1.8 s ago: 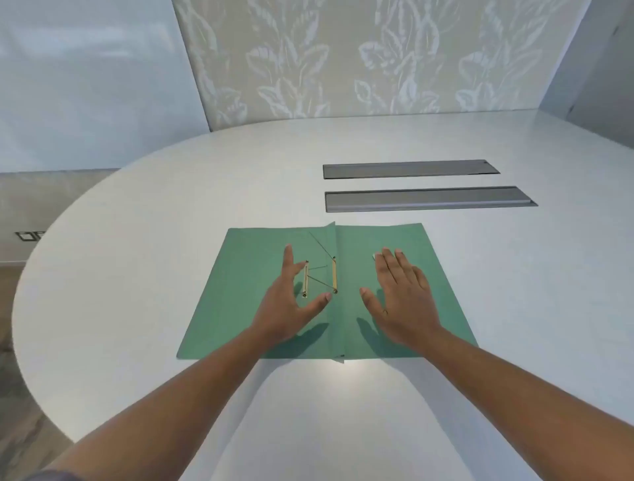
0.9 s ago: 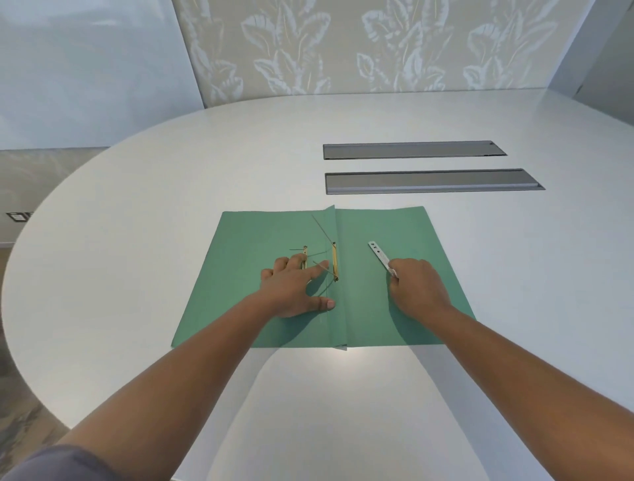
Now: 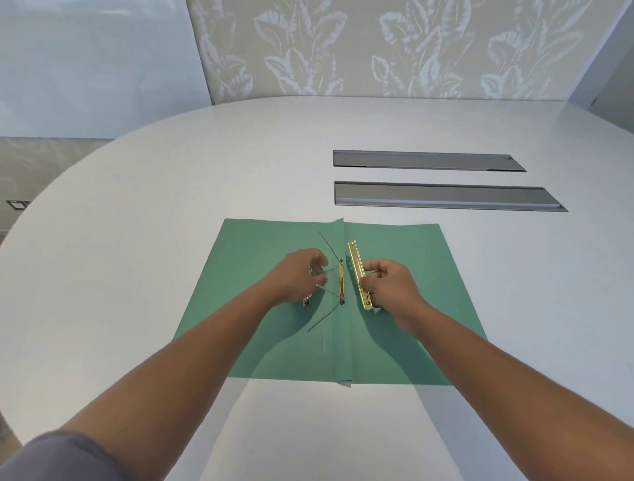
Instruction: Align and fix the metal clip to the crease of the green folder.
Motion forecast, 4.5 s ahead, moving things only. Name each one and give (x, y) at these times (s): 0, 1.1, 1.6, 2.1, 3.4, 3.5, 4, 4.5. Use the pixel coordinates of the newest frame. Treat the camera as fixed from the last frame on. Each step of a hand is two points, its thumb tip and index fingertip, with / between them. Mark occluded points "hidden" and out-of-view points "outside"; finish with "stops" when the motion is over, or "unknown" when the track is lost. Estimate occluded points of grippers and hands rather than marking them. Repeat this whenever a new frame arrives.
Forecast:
gold metal clip bar: (360, 275) (355, 251) (352, 259) (349, 280) (346, 278) (347, 279) (362, 269) (367, 266)
left hand: (324, 277)/(326, 264) (331, 262)/(346, 261) (333, 259)/(339, 266) (313, 264)/(319, 234) (337, 280)/(342, 283) (336, 280)/(341, 282) (340, 282)/(346, 281) (340, 280)/(346, 271)
right hand: (363, 284)/(361, 271) (366, 263)/(357, 257) (364, 266)/(357, 263) (352, 279)/(351, 278) (350, 302)/(355, 291) (351, 297)/(354, 289) (359, 267)/(361, 265) (361, 263)/(359, 263)

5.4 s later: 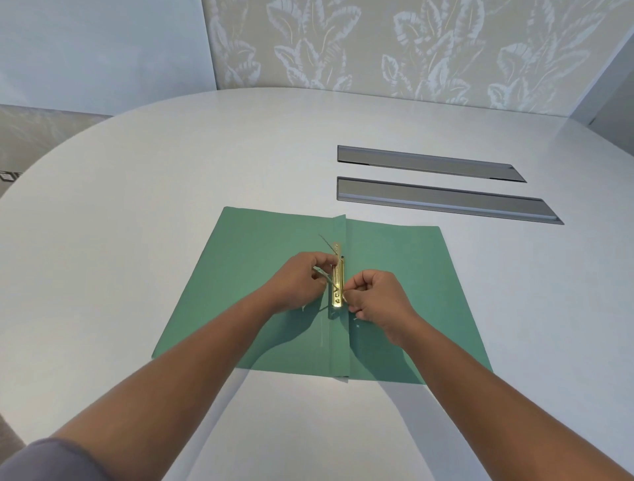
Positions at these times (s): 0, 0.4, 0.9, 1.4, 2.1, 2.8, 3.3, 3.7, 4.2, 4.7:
left hand: (320, 279)/(338, 263) (337, 281)/(342, 264) (342, 289)/(344, 275) (341, 284)/(342, 276) (349, 288)/(343, 275) (345, 285)/(343, 275) (350, 288)/(343, 274) (350, 288)/(343, 274) (346, 286)/(343, 274) (346, 285)/(343, 274)
right hand: (347, 298)/(346, 294) (346, 289)/(348, 283) (343, 288)/(344, 282) (339, 297)/(337, 295) (353, 312)/(357, 319) (343, 309)/(348, 322) (350, 317)/(355, 325) (350, 324)/(354, 332) (340, 316)/(342, 313) (346, 310)/(346, 301)

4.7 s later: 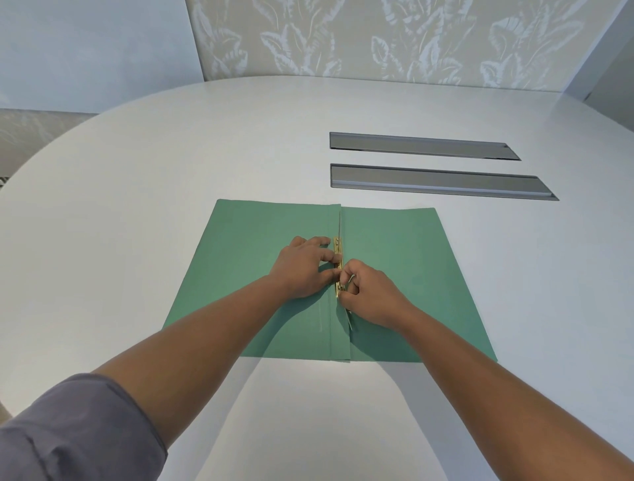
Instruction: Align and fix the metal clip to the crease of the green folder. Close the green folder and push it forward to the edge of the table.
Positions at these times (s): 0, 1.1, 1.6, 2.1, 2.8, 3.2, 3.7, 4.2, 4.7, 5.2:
left hand: (342, 270)/(340, 260) (345, 274)/(340, 261) (346, 274)/(340, 262) (345, 273)/(341, 261) (345, 272)/(340, 260) (345, 272)/(340, 259) (345, 270)/(340, 260) (345, 272)/(339, 259) (314, 260)/(316, 246) (262, 267)/(223, 255)
right hand: (343, 295)/(343, 286) (341, 242)/(339, 237) (342, 235)/(342, 238) (337, 237)/(335, 239) (341, 234)/(343, 234) (336, 235)/(342, 228) (341, 235)/(337, 228) (347, 262)/(337, 254) (342, 280)/(341, 259) (343, 284)/(341, 265)

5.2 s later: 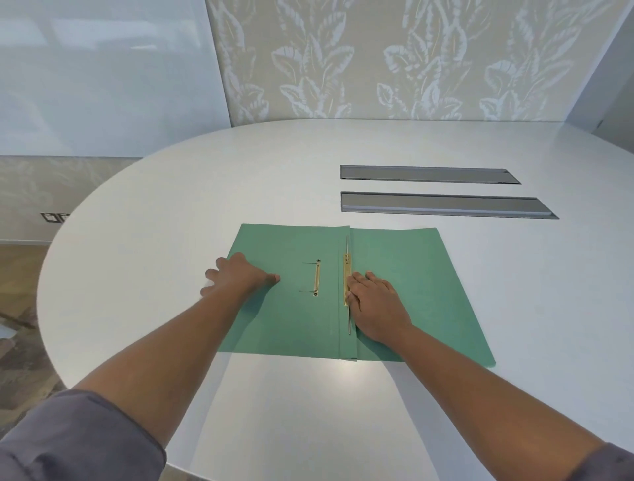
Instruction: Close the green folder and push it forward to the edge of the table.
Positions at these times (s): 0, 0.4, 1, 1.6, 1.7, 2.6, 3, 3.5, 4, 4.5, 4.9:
green paper folder: (342, 290) (343, 289) (338, 282) (368, 278) (374, 283) (394, 293) (393, 295) (395, 293) (373, 243) (347, 198) (317, 183)
left hand: (280, 278)/(246, 269) (269, 280)/(224, 268) (251, 253)/(227, 233) (326, 175)/(330, 200) (349, 154)/(350, 205) (366, 284)/(360, 285) (360, 297)/(347, 267) (355, 277)/(346, 262) (329, 241)/(318, 221) (302, 228)/(299, 220) (276, 214)/(267, 202)
right hand: (351, 292)/(350, 277) (351, 293)/(349, 280) (351, 293)/(347, 281) (354, 277)/(352, 274) (373, 255)/(365, 260) (441, 291)/(446, 282) (417, 306)/(443, 294) (418, 306)/(441, 291) (429, 269)/(434, 260) (394, 239)/(395, 227) (359, 217)/(360, 199)

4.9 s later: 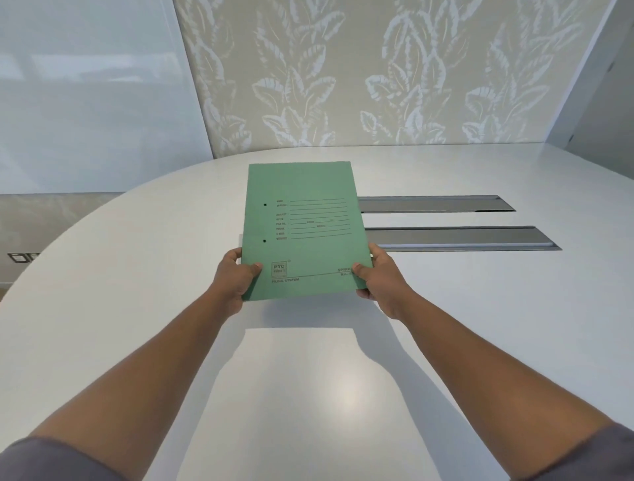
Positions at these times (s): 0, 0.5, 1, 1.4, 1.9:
green paper folder: (304, 228) (290, 225) (286, 230) stops
left hand: (259, 265)/(249, 252) (249, 248)/(251, 239) stops
right hand: (354, 267)/(353, 246) (329, 261)/(327, 249) (322, 260)/(320, 256) (327, 260)/(324, 259) (327, 260)/(324, 260)

